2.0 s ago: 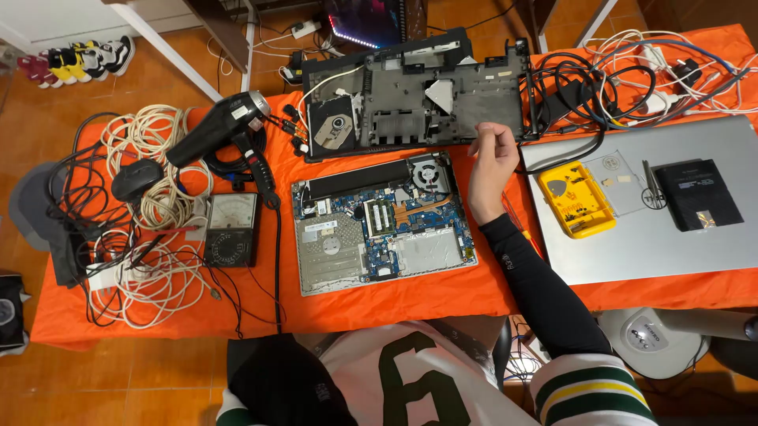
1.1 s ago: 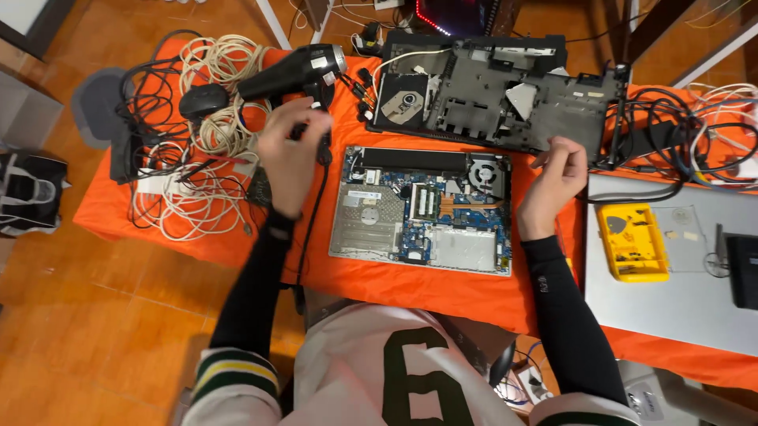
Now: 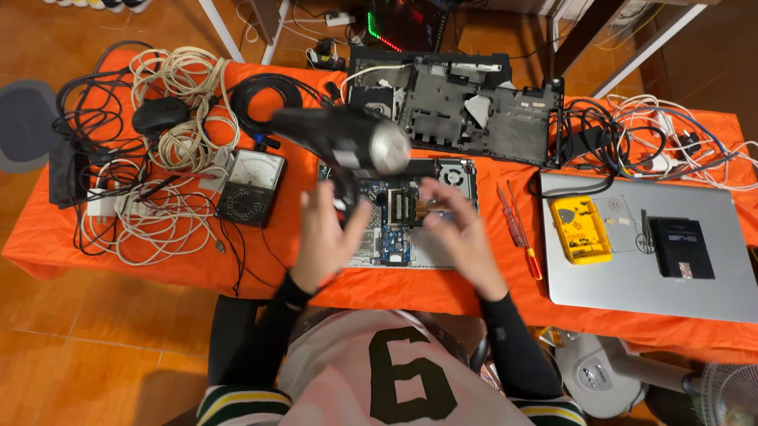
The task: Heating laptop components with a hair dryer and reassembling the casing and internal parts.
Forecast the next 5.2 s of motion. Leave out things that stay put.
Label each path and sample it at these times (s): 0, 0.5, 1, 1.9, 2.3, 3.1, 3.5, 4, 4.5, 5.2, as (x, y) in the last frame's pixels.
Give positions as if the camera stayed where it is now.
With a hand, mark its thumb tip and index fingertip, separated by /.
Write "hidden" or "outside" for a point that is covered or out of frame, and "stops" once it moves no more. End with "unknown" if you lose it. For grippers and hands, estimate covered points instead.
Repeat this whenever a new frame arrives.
black hair dryer: (341, 140) (471, 253) (528, 252) (532, 258) (523, 260) (520, 271) (519, 265) (519, 263) (542, 260) (576, 264)
left hand: (368, 206)/(347, 193) (394, 302)/(393, 280) (309, 226)/(326, 238) (353, 230)/(335, 204) stops
right hand: (434, 212)/(428, 188) (435, 271)/(428, 270) (489, 270)/(489, 278) (497, 282)/(497, 280) (502, 286)/(502, 297) (495, 292)/(499, 288) (489, 286)/(491, 278) (487, 283)/(490, 274) (506, 282)/(514, 277) (537, 283)/(547, 285)

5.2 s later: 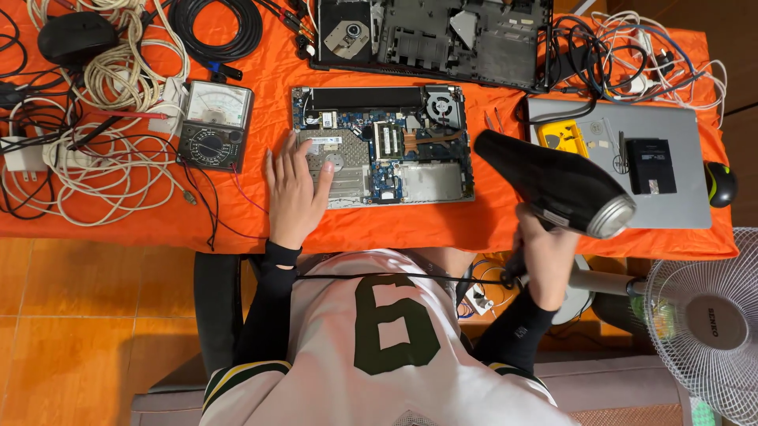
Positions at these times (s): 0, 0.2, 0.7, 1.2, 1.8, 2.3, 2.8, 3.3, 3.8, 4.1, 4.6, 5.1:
black hair dryer: (558, 188) (566, 195) (547, 179) (525, 181) (525, 184) (501, 188) (479, 197) (489, 194) (503, 189) (511, 189) (488, 196) (442, 198)
left hand: (328, 166)/(307, 143) (329, 167)/(307, 146) (328, 166)/(306, 144) (329, 166)/(307, 144) (330, 168)/(308, 146) (321, 166)/(307, 145) (319, 168)/(306, 146) (318, 168)/(306, 146) (319, 167)/(307, 144) (318, 166)/(306, 144) (318, 167)/(302, 143) (282, 167)/(278, 136)
right hand: (518, 210)/(526, 211) (529, 211)/(543, 203) (508, 201)/(515, 198) (493, 205)/(501, 198) (491, 205)/(500, 196) (477, 210)/(484, 200) (462, 223)/(465, 210) (467, 217)/(472, 206) (473, 212)/(480, 203) (477, 213)/(484, 203) (465, 222)/(470, 214) (429, 225)/(422, 210)

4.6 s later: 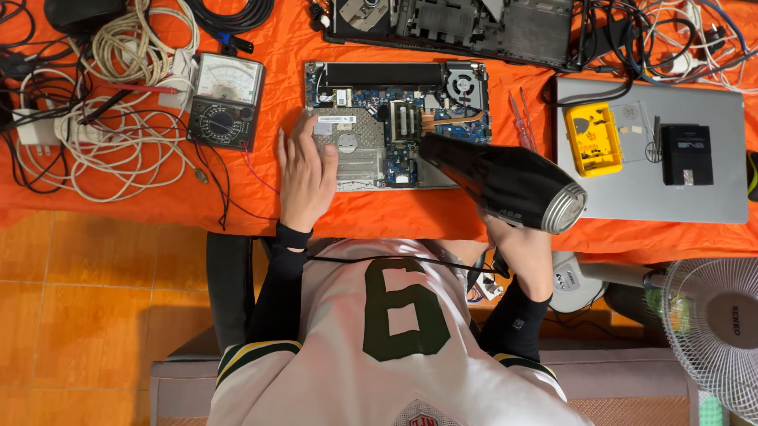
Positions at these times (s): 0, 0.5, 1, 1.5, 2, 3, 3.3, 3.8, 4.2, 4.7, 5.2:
black hair dryer: (508, 183) (459, 183) (400, 149) (389, 91) (374, 58) (408, 96) (405, 132) (406, 161) (441, 192) (546, 207) (580, 219)
left hand: (330, 144)/(314, 118) (293, 143)/(290, 109) (267, 137)/(275, 105) (264, 136)/(277, 105) (265, 136)/(279, 103) (267, 136)/(284, 106) (270, 136)/(285, 106) (271, 138)/(287, 107) (270, 139)/(288, 107) (279, 133)/(295, 102) (281, 135)/(295, 103)
right hand: (481, 209)/(487, 201) (443, 211)/(437, 194) (395, 186)/(391, 155) (383, 140)/(392, 146) (371, 107)/(381, 103) (399, 144)/(393, 121) (397, 170)/(393, 143) (399, 198)/(392, 172) (432, 233)/(428, 214) (513, 233)/(513, 227) (551, 250)/(548, 241)

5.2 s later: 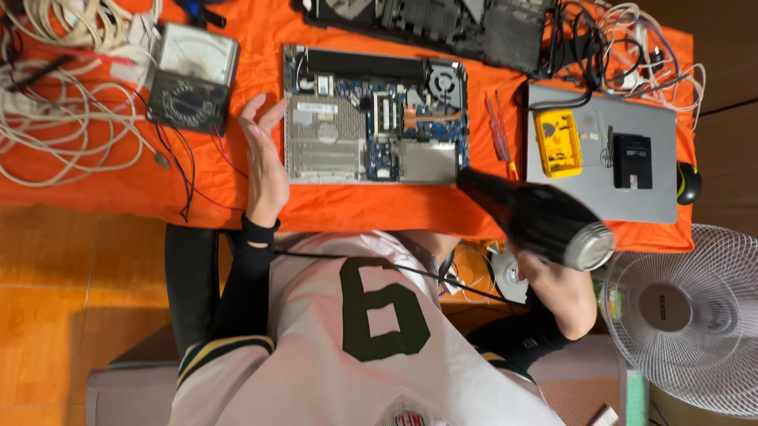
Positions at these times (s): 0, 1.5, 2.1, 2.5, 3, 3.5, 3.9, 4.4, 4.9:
black hair dryer: (545, 221) (536, 205) (534, 186) (543, 174) (540, 169) (536, 138) (535, 127) (526, 123) (531, 126)
left hand: (252, 129)/(267, 97) (251, 129)/(267, 97) (252, 131)/(267, 99) (254, 129)/(269, 98) (257, 134)/(281, 104) (256, 133)/(271, 101) stops
right hand: (519, 250)/(516, 242) (512, 236)/(509, 216) (500, 209)/(510, 189) (506, 195)/(511, 194) (502, 191)/(507, 192) (500, 164)/(503, 161) (499, 155)/(502, 157) stops

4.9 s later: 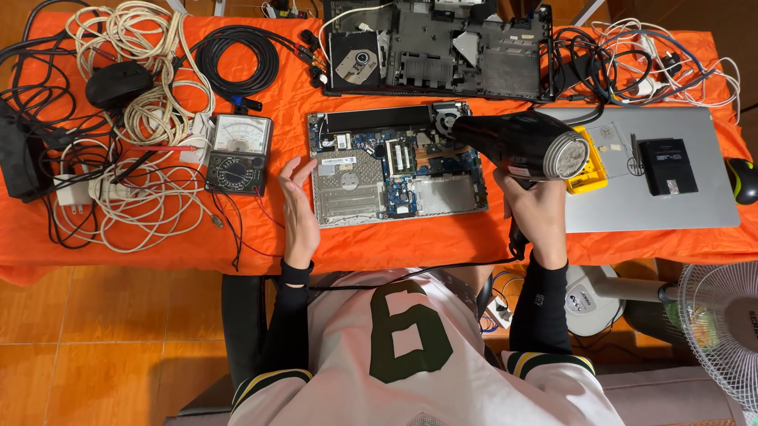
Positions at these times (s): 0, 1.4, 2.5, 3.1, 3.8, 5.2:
black hair dryer: (526, 144) (515, 115) (501, 118) (433, 110) (379, 115) (534, 132)
left hand: (285, 183)/(300, 157) (285, 182)/(302, 157) (286, 182)/(302, 158) (286, 183)/(302, 159) (284, 182)/(296, 155) (300, 180)/(315, 162)
right hand: (499, 172)/(502, 171) (491, 147)/(494, 156) (475, 153)/(476, 153) (425, 148)/(424, 148) (376, 156)/(375, 145) (506, 165)/(509, 172)

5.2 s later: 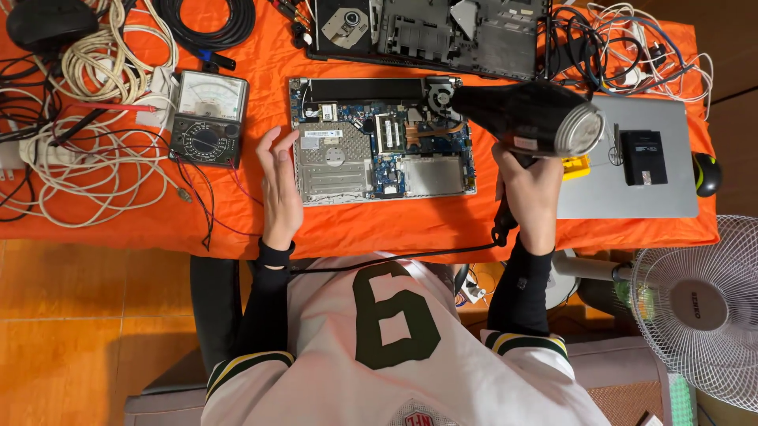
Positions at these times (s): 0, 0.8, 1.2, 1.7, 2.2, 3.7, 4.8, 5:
black hair dryer: (529, 117) (543, 169) (543, 198) (485, 208) (469, 197) (431, 152) (420, 143) (408, 138)
left hand: (276, 154)/(292, 134) (280, 155)/(296, 136) (279, 156)/(296, 135) (273, 156)/(286, 133) (276, 156)/(288, 134) (274, 157)/(289, 135) (272, 156)/(276, 131) (275, 155)/(278, 130)
right hand: (498, 150)/(500, 157) (510, 194)/(514, 195) (511, 224)/(514, 218) (466, 238)/(466, 221) (455, 231)/(454, 211) (417, 191)/(414, 173) (405, 178)/(403, 161) (396, 174)/(393, 156)

